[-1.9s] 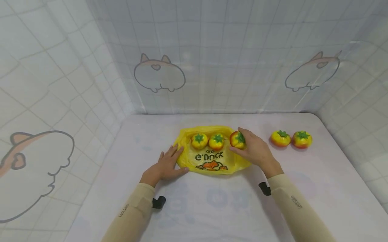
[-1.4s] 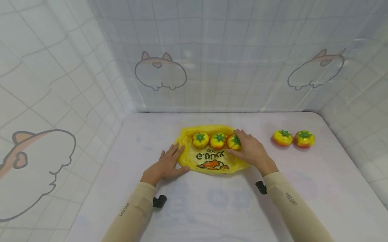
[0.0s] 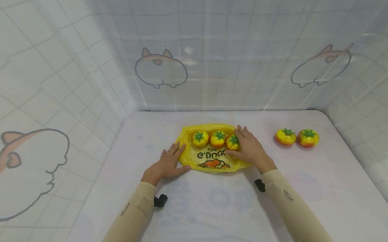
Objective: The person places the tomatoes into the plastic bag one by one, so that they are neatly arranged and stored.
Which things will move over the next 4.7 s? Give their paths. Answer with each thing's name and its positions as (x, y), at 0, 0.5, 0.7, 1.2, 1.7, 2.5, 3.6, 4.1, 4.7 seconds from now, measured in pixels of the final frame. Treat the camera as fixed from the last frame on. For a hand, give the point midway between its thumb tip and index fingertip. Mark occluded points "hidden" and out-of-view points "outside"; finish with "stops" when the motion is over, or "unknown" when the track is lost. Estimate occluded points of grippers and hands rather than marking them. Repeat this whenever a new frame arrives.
right hand: (226, 141) (235, 133) (243, 129) (251, 130) (267, 131) (277, 133) (279, 131) (279, 134) (278, 135)

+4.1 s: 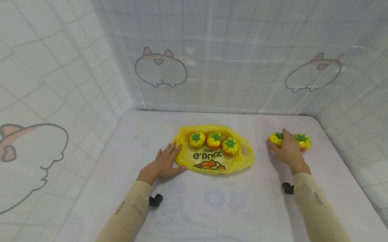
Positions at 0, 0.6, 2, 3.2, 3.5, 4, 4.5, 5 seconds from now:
yellow-red tomato with green top: (277, 140) (277, 140) (263, 133) (239, 134) (230, 139) (215, 145) (202, 152) (198, 156)
right hand: (273, 137) (272, 138) (258, 131) (233, 134) (223, 139) (208, 147) (195, 154) (191, 157)

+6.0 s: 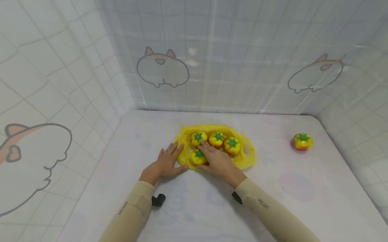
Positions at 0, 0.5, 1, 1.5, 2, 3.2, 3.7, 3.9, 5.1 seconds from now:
right hand: (192, 158) (197, 154) (213, 144) (231, 139) (249, 139) (283, 136) (298, 133) (302, 133) (300, 138)

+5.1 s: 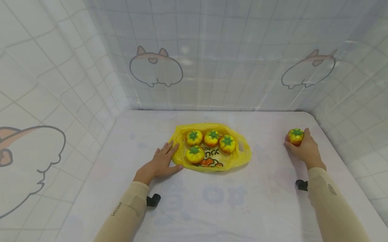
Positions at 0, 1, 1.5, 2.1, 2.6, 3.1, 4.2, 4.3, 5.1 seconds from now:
yellow-red tomato with green top: (296, 136) (284, 133) (270, 131) (252, 132) (240, 133) (231, 140) (215, 154) stops
right hand: (295, 136) (282, 132) (267, 129) (249, 130) (235, 132) (225, 139) (210, 154) stops

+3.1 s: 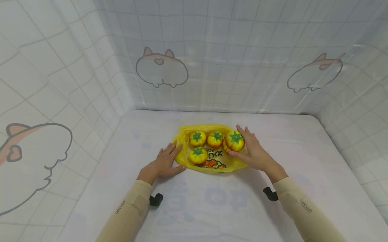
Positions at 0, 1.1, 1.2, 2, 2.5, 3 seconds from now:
yellow-red tomato with green top: (235, 141) (219, 154) stops
right hand: (229, 140) (213, 155) (213, 155) (214, 155) (216, 154) (220, 154)

